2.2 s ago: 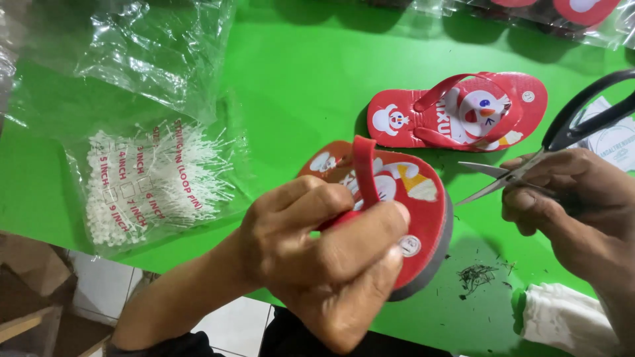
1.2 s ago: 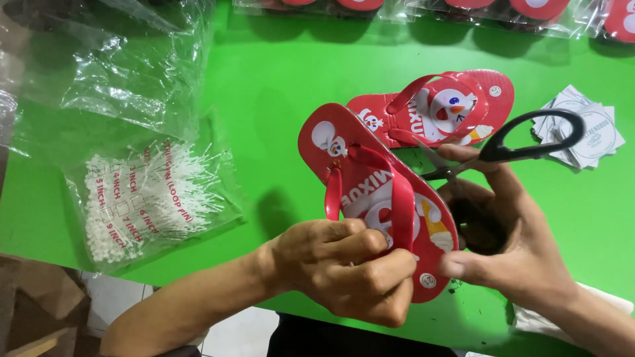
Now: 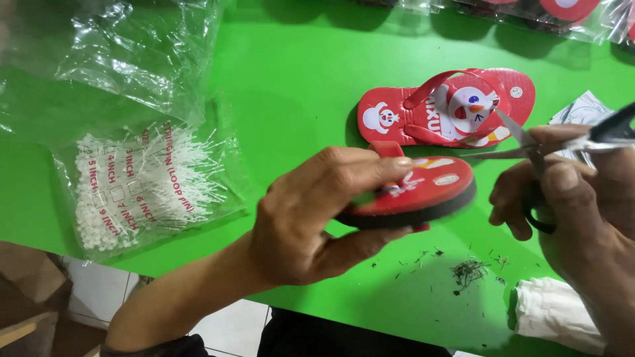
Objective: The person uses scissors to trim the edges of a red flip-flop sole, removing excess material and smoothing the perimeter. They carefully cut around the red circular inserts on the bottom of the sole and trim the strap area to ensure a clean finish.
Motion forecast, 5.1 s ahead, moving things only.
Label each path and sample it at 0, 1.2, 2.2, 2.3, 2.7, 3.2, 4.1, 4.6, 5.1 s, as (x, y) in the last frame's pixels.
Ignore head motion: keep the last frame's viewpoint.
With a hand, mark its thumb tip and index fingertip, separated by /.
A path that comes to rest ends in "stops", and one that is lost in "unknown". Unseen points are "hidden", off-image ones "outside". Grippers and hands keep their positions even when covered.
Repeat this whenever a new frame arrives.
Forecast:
red flip-flop with black sole: (407, 188) (371, 223) (383, 220) (386, 222) (378, 207) (377, 209) (385, 220) (374, 231) (371, 228)
black-handled scissors: (551, 149) (473, 243) (441, 209) (444, 206) (468, 223) (431, 242) (445, 200) (468, 201) (427, 218)
left hand: (395, 224)/(398, 173) (402, 206)/(367, 218) (407, 236)/(376, 226) (408, 241)/(376, 228) (399, 227)/(370, 217) (403, 219)/(367, 214) (408, 240)/(382, 226) (401, 221)/(363, 221) (402, 219)/(367, 219)
right hand: (556, 173)/(533, 146) (467, 261)/(450, 218) (434, 221)/(444, 226) (437, 221)/(444, 224) (448, 240)/(457, 233) (447, 254)/(442, 219) (443, 224)/(455, 224) (446, 219)/(454, 206) (424, 223)/(463, 241)

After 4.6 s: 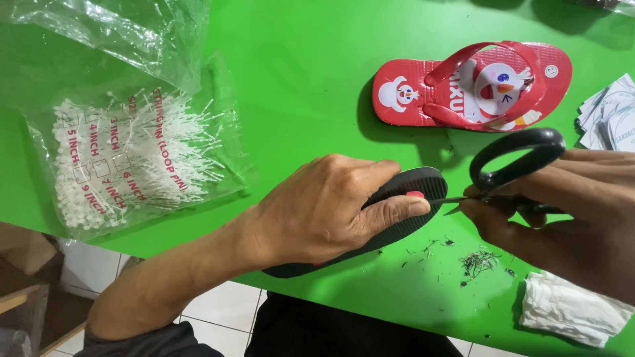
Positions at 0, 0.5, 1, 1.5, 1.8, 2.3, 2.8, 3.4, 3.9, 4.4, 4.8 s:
red flip-flop with black sole: (387, 218) (383, 214) (361, 251) (368, 235) (368, 235) (362, 248) (362, 245) (368, 223) (377, 203) (388, 192) (390, 192)
black-handled scissors: (491, 188) (446, 206) (455, 186) (447, 187) (446, 187) (466, 183) (486, 188) (523, 179) (555, 181) (470, 241) (444, 236)
left hand: (421, 208)/(374, 207) (420, 206)/(377, 204) (423, 222)/(378, 220) (410, 236)/(373, 218) (410, 237)/(370, 222) (419, 234)/(375, 222) (418, 209)/(362, 210) (422, 192)/(417, 188) (410, 180)/(402, 162) (418, 196)/(411, 168) (424, 200)/(398, 174)
right hand: (464, 207)/(475, 193) (443, 211)/(485, 232) (448, 213)/(467, 212) (446, 217)/(463, 216) (442, 223)/(455, 219) (459, 216)/(464, 211) (474, 219)/(483, 213) (502, 204)/(507, 195) (513, 194)/(518, 175) (479, 226)/(475, 203) (484, 218)/(459, 196)

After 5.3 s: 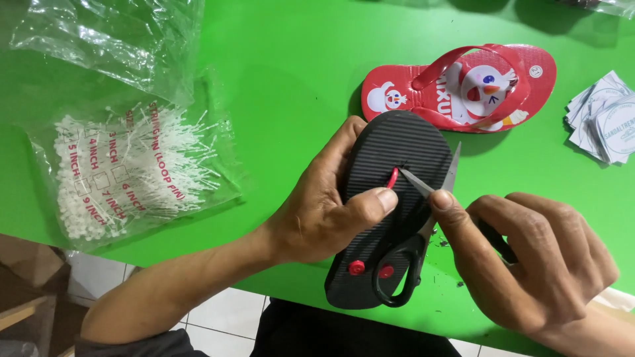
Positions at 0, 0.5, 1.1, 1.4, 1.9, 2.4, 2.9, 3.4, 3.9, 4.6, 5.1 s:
red flip-flop with black sole: (385, 218) (388, 212) (394, 217) (389, 215) (388, 216) (391, 222) (387, 219) (376, 223) (360, 173) (349, 146) (384, 140)
black-handled scissors: (427, 230) (426, 231) (463, 230) (451, 225) (440, 230) (447, 235) (454, 245) (488, 239) (512, 188) (416, 189) (414, 234)
left hand: (390, 192)/(388, 162) (379, 186)/(394, 156) (382, 184)/(391, 172) (386, 183)/(378, 174) (388, 187)/(376, 180) (387, 187)/(384, 182) (387, 185)/(381, 179) (406, 181)/(413, 167) (346, 105)/(363, 94) (294, 94)/(333, 75) (324, 119)/(364, 73)
right hand: (472, 208)/(438, 193) (446, 188)/(440, 192) (474, 186)/(470, 185) (476, 192)/(455, 185) (488, 213)/(449, 194) (486, 218)/(455, 201) (462, 235)/(448, 204) (484, 237)/(460, 198) (492, 200)/(479, 175) (441, 199)/(423, 176) (386, 277)/(445, 100)

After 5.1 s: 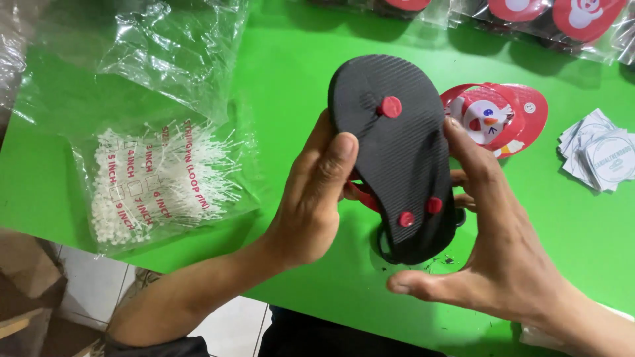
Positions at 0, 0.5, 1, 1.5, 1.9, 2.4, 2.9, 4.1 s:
red flip-flop with black sole: (397, 159) (431, 179) (437, 205) (433, 202) (412, 209) (411, 206) (415, 203) (346, 93)
red flip-flop with black sole: (474, 121) (474, 121) (474, 121) (474, 121) (474, 121) (474, 121) (474, 121) (499, 104)
left hand: (349, 138)/(380, 102) (407, 186)/(408, 158) (422, 195)/(409, 202) (408, 191)/(406, 171) (412, 169)/(419, 157) (411, 169)/(422, 153) (408, 168)/(421, 159) (306, 59)/(303, 35)
right hand: (395, 283)/(449, 127) (460, 259)/(459, 135) (527, 196)/(448, 170) (460, 165)/(434, 152) (430, 154)/(409, 148) (428, 150)/(410, 151) (437, 148)/(426, 147) (508, 154)/(519, 134)

